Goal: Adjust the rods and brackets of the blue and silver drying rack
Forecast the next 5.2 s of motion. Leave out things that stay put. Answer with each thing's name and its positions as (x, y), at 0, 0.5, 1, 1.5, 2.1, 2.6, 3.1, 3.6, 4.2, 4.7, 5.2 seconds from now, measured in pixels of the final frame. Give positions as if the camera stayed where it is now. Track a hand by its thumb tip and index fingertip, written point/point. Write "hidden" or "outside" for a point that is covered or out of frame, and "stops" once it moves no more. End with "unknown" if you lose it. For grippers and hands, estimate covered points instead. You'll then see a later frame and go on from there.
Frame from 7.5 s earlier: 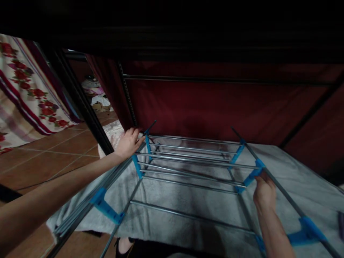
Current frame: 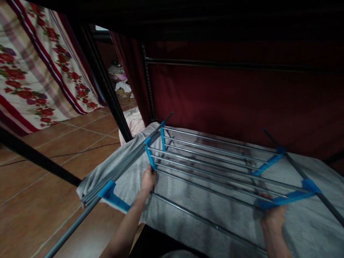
blue and silver drying rack: (207, 179) (198, 174) (199, 172) (195, 166) (195, 165) (196, 168) stops
left hand: (153, 172)/(156, 166) (157, 169)/(154, 168) (165, 177)/(165, 172) (188, 180)/(191, 177) (226, 197)/(234, 194) (251, 204)/(259, 198) (256, 203)/(264, 199) (254, 203)/(259, 198) stops

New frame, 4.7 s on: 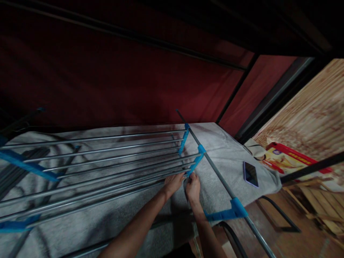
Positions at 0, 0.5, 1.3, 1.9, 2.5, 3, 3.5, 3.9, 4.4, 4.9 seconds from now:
blue and silver drying rack: (124, 183) (125, 182) (130, 187) (124, 189) (120, 194) (118, 196) stops
right hand: (191, 180)/(188, 174) (191, 181)/(187, 175) (150, 201)/(143, 194) (109, 198)/(109, 196) (23, 234)/(38, 219) (9, 234)/(28, 219) (15, 232)/(31, 220) (29, 225)/(31, 224) (25, 227)/(29, 227) (38, 223)/(47, 217)

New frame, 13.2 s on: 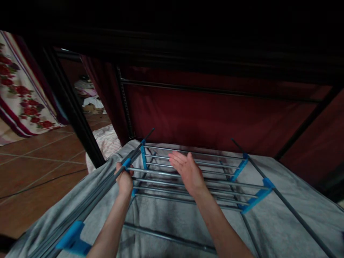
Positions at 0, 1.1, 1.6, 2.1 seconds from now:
right hand: (186, 155)/(171, 154) (160, 178)/(163, 179) (181, 197)/(175, 187) (216, 191)/(215, 187)

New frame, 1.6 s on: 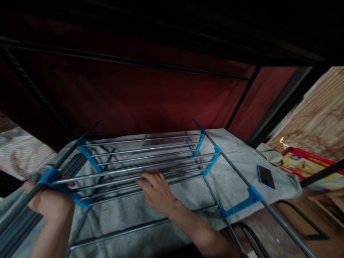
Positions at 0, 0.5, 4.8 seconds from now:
right hand: (144, 189)/(136, 182) (181, 170)/(181, 166) (205, 170)/(207, 163)

